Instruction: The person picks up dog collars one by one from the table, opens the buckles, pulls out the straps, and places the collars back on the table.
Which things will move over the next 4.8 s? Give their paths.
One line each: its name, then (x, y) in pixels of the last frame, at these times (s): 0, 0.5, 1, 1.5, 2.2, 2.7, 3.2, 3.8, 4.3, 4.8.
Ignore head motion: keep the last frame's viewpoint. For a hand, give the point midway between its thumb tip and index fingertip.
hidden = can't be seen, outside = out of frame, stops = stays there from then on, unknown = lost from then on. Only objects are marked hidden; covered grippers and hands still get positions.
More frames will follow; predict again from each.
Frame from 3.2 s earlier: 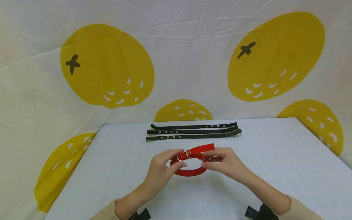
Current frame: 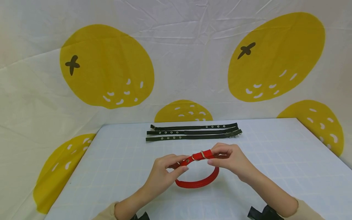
red dog collar: (196, 185) (195, 193) (194, 192) (193, 189) (193, 184) (194, 183) (194, 169) (193, 150) (192, 142) (192, 141)
left hand: (189, 164) (191, 169) (197, 175) (195, 174) (188, 169) (175, 160) (157, 145) (145, 134) (143, 135) (144, 138)
right hand: (207, 159) (202, 164) (197, 175) (198, 174) (203, 167) (213, 160) (229, 148) (241, 133) (246, 129) (246, 134)

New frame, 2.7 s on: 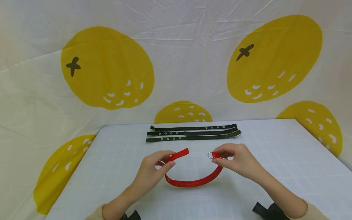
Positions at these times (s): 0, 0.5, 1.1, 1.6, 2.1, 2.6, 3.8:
red dog collar: (194, 183) (193, 169) (192, 150) (192, 142) (192, 141) (193, 145) (193, 144)
left hand: (175, 160) (157, 145) (145, 135) (143, 135) (144, 138) (147, 142) (146, 144)
right hand: (213, 160) (228, 148) (241, 133) (245, 130) (245, 134) (240, 137) (241, 135)

